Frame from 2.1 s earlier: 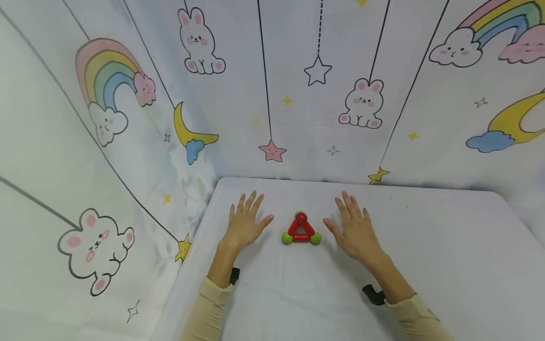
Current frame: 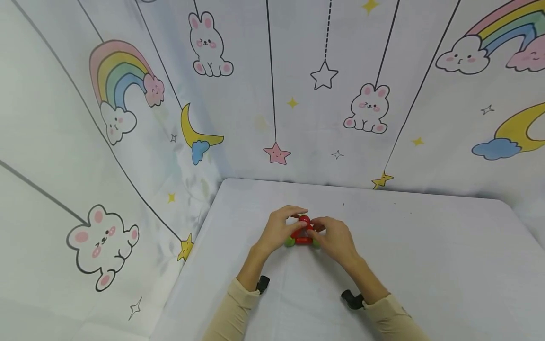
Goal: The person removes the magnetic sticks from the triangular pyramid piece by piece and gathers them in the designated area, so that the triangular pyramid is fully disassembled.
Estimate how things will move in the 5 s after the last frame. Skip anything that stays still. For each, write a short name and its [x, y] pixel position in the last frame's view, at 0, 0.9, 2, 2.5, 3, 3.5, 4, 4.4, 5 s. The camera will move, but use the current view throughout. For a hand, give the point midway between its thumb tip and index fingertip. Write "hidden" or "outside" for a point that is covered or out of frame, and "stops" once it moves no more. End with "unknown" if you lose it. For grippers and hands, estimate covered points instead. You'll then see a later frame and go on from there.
red magnetic ball: [304, 220] [300, 216] [281, 210] [277, 210] [272, 212] [268, 218] [268, 220] [271, 222] [274, 219]
green magnetic ball: [316, 243] [316, 243] [315, 236] [314, 231] [313, 229] [314, 229] [315, 231] [318, 225] [320, 226]
red magnetic stick: [295, 233] [295, 230] [285, 225] [282, 225] [280, 225] [278, 228] [278, 230] [282, 230] [284, 228]
red magnetic stick: [311, 228] [308, 226] [318, 225] [321, 222] [323, 224] [326, 226] [328, 232] [324, 236] [320, 238]
left hand: [308, 218] [303, 211] [283, 206] [276, 205] [273, 207] [269, 213] [269, 216] stops
right hand: [311, 229] [311, 227] [320, 224] [326, 220] [332, 221] [338, 226] [337, 235] [332, 243] [322, 249]

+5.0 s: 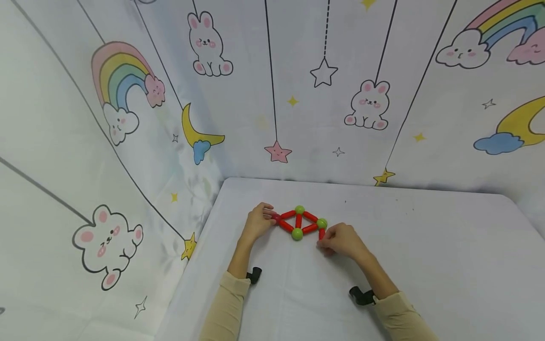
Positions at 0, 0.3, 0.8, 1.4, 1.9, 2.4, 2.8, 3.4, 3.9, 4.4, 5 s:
red magnetic ball: [276, 217] [276, 216] [277, 217] [278, 219] [280, 221] [283, 223] [283, 223] [275, 216] [271, 211] [271, 203] [266, 199]
green magnetic ball: [300, 210] [301, 211] [301, 210] hidden hidden hidden hidden hidden hidden hidden [310, 214]
green magnetic ball: [297, 234] [297, 234] [297, 234] [299, 235] hidden hidden hidden hidden hidden [312, 240] [311, 241]
green magnetic ball: [322, 224] [322, 225] hidden hidden [327, 224] [330, 223] [332, 227] [335, 228] [335, 227] [338, 227] hidden
red magnetic stick: [288, 215] [289, 214] [289, 214] [289, 216] [291, 217] [291, 220] [292, 221] [296, 221] stops
red magnetic stick: [286, 226] [287, 226] [287, 226] [288, 227] [288, 229] hidden hidden hidden hidden [300, 233] [300, 233]
red magnetic stick: [322, 236] [320, 236] [320, 240] [324, 237] [328, 234] [331, 236] [332, 238] [335, 237] [336, 235] [335, 239] [335, 245]
red magnetic stick: [299, 222] [299, 222] [299, 222] hidden hidden hidden hidden hidden hidden hidden [310, 227]
red magnetic stick: [310, 229] [310, 230] [307, 230] hidden hidden [323, 228] [325, 230] hidden hidden hidden [321, 235]
red magnetic stick: [311, 217] [311, 217] [310, 216] hidden hidden [319, 218] [322, 221] [325, 222] [326, 222] hidden hidden
left hand: [276, 215] [277, 215] [279, 212] [281, 214] [284, 216] [286, 216] [285, 216] [275, 208] [271, 203] [270, 197] [266, 193]
right hand: [324, 246] [321, 247] [313, 229] [295, 220] [290, 218] [288, 219] [288, 219] [290, 220] [291, 219] [298, 215] [306, 209]

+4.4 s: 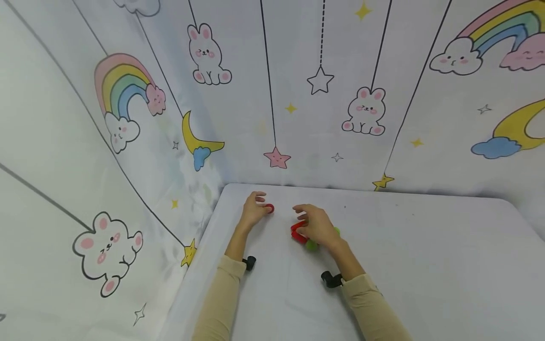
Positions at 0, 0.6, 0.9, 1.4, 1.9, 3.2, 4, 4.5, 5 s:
left hand: [269, 202] [265, 198] [265, 200] [264, 198] [264, 195] [291, 214] [296, 219] stops
right hand: [297, 220] [305, 214] stops

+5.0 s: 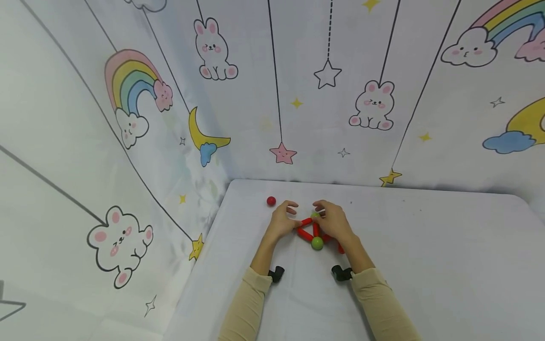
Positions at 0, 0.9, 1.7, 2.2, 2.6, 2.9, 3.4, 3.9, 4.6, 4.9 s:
red magnetic stick: [307, 222] [299, 220] [281, 212] [272, 212] stops
left hand: [301, 215] [293, 214] [274, 208] [265, 207] [263, 206] [263, 205] [263, 204] [261, 204] [263, 204] [274, 206]

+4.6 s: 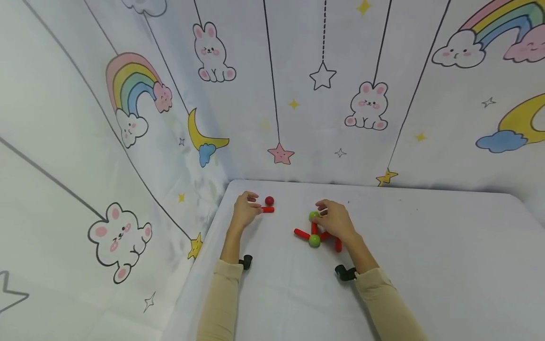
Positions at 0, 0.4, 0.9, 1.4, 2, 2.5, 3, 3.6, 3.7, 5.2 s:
red magnetic stick: [301, 234] [301, 234] [301, 234] [301, 234] [302, 236] [301, 235] [301, 235] [293, 230] [288, 226] [268, 218]
left hand: [261, 203] [271, 205] [286, 212] [296, 220] [301, 225] [300, 225] [299, 224] [290, 220] [284, 217] [261, 210]
right hand: [317, 213] [313, 220] [311, 228] [311, 232] [311, 236] [311, 235] [310, 236] [311, 235] [313, 235] [316, 234]

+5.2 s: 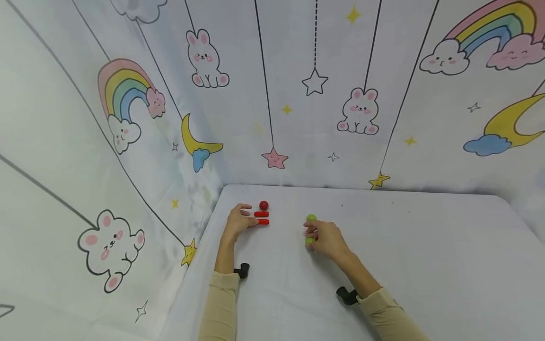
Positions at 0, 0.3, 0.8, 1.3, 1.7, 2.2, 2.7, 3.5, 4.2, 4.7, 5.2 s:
green magnetic ball: [311, 219] [311, 218] [307, 220] [302, 221] [298, 225] [297, 227] [296, 226] [297, 227] [297, 228] [291, 223] [288, 212]
green magnetic ball: [309, 242] [310, 243] [310, 243] [309, 245] [310, 246] [312, 248] [313, 249] [312, 249] [314, 249] [315, 250] [319, 251]
red magnetic stick: [310, 230] [311, 231] [308, 232] [306, 233] [305, 235] [305, 238] [305, 237] [304, 239] [305, 239] [306, 241] [309, 243]
left hand: [256, 215] [255, 215] [255, 215] [255, 215] [254, 213] [263, 210] [281, 215] [298, 222] [300, 222] [295, 217] [291, 207]
right hand: [310, 237] [309, 238] [308, 238] [308, 239] [308, 241] [308, 243] [307, 227] [299, 226] [300, 227] [301, 229] [301, 231]

